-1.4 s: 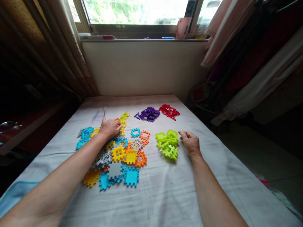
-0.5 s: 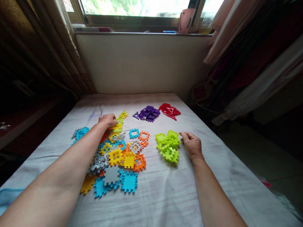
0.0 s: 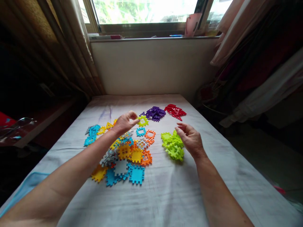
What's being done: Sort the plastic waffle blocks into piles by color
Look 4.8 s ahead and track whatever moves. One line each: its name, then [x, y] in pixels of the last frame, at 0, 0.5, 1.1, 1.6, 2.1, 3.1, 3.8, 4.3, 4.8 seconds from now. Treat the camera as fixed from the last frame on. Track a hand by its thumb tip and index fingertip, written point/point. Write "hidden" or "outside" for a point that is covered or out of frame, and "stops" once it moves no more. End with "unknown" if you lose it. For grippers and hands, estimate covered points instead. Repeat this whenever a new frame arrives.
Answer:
lime green open square block: [143, 121] [176, 129] [178, 136] [178, 136] hidden hidden hidden hidden hidden
lime green solid square block: [125, 126] [125, 126] [125, 126] [125, 128] [143, 128] [176, 139] [178, 139] hidden hidden
lime green triangle block: [131, 114] [131, 114] [131, 114] [131, 114] [131, 114] [131, 114] [145, 118] [181, 133] hidden
left hand: [138, 120]/[136, 119] [149, 130]/[147, 127] [120, 127]/[122, 126] [125, 130]/[124, 126] [142, 125]/[140, 125] [129, 117]/[128, 114] [138, 122]/[139, 120] [158, 143]/[161, 136] [114, 167]/[118, 160]
right hand: [176, 128]/[176, 125] [178, 130]/[176, 128] [183, 132]/[182, 132] [184, 131]/[181, 131] [178, 130]/[176, 128] [180, 137]/[178, 134] [180, 131]/[178, 129] [177, 135]/[176, 129] [177, 140]/[179, 132]

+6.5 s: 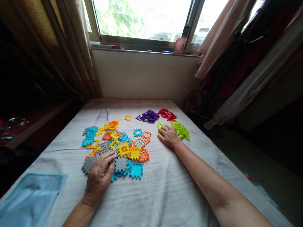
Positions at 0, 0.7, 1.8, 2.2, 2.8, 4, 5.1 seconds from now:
pile of mixed-color blocks: [116, 149] [116, 149] [111, 149] [113, 149] [111, 148] [112, 159] [112, 164]
left hand: [113, 163]/[117, 156] [113, 163]/[117, 157] [85, 157]/[86, 150] [88, 158]/[86, 150] [88, 158]/[85, 150] [98, 158]/[94, 148] [88, 168]/[87, 159]
right hand: [158, 135]/[158, 131] [161, 129]/[161, 126] [132, 126]/[133, 122] [123, 118]/[128, 114] [109, 132]/[113, 133] [136, 158]/[135, 146] [136, 165]/[136, 156]

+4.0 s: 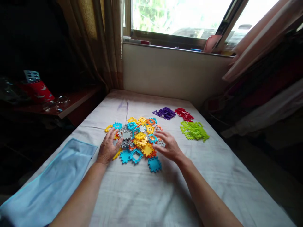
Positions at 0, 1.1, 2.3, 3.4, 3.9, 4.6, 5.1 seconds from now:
yellow solid square block: [147, 149] [150, 146] [175, 144] [178, 147] [178, 147] hidden hidden
yellow solid square block: [117, 154] [117, 154] [117, 154] [129, 150] [148, 149] [177, 146] [177, 145]
left hand: [121, 138]/[118, 130] [113, 144]/[112, 137] [114, 147]/[111, 139] [130, 157]/[126, 149] [143, 162]/[143, 149] [136, 156]/[138, 151] [136, 138]/[138, 136]
right hand: [153, 145]/[153, 135] [151, 151]/[152, 144] [176, 148]/[179, 141] [162, 149]/[158, 147] [156, 152]/[154, 148] [185, 144]/[184, 144] [180, 144]/[177, 143]

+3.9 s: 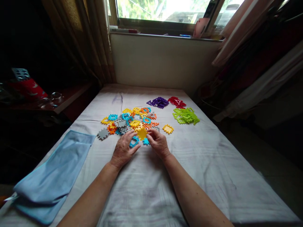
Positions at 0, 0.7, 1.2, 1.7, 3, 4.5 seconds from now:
yellow solid square block: [142, 134] [169, 129] stops
yellow four-pane window block: [135, 124] [135, 124] [135, 124] [139, 126] [176, 126] [175, 127]
left hand: [138, 145]/[137, 135] [131, 142]/[134, 137] [131, 126]/[133, 125] [135, 128]/[136, 127] [136, 131]/[135, 129] [137, 133]/[134, 125]
right hand: [149, 135]/[147, 132] [176, 128]/[176, 128] [171, 128]/[169, 128] [153, 132]/[151, 132] [178, 127]/[177, 128] [143, 133]/[143, 126]

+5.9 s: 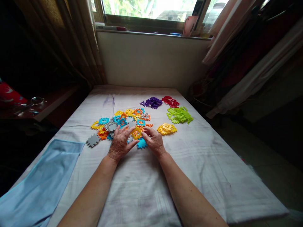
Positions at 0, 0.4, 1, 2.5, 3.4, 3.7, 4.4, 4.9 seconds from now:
yellow cut-out square block: [137, 133] [158, 126] [166, 129] hidden hidden hidden hidden hidden
yellow lattice block: hidden hidden hidden [97, 129] [145, 130] [168, 125] [168, 128] hidden
left hand: [136, 140]/[134, 128] [132, 138]/[131, 129] [112, 130]/[113, 128] [103, 126]/[101, 126] [136, 139]/[137, 134] [128, 138]/[130, 137] [125, 134]/[128, 132] [125, 135]/[127, 133]
right hand: [142, 133]/[142, 130] [161, 125]/[160, 124] [171, 126]/[171, 123] [153, 130]/[149, 128] [149, 130]/[148, 128] [171, 125]/[171, 123] [177, 125]/[176, 126] [166, 125]/[165, 127]

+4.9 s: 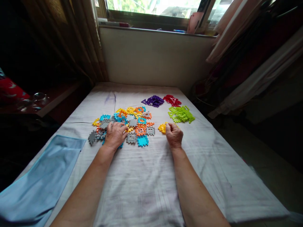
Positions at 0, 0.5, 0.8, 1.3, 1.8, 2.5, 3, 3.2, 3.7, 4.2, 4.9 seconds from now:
yellow waffle block: [131, 130] [131, 130] [128, 131] [126, 132] [125, 131] [139, 132] [170, 126] [172, 128] [173, 133] hidden hidden
yellow frame block: [96, 122] [96, 122] [96, 122] [96, 122] [96, 122] [96, 122] [96, 122] [96, 122] [96, 122] [97, 122] [140, 128]
left hand: [126, 132]/[127, 131] [127, 132]/[126, 132] [126, 131]/[127, 130] [128, 134]/[125, 128] [127, 133]/[125, 130] [136, 132]/[137, 129] [131, 134]/[133, 130] [130, 134]/[132, 131] [116, 123]/[117, 121] [96, 123]/[94, 123] [134, 124]/[132, 124]
right hand: [167, 124]/[166, 125] [163, 125]/[162, 126] [156, 127]/[154, 128] [150, 130]/[149, 132] [148, 131]/[146, 133] [145, 132]/[144, 133] [176, 128]/[173, 128] [178, 129]/[176, 128] [179, 125]/[177, 125] [176, 124]/[173, 124] [151, 129]/[149, 127]

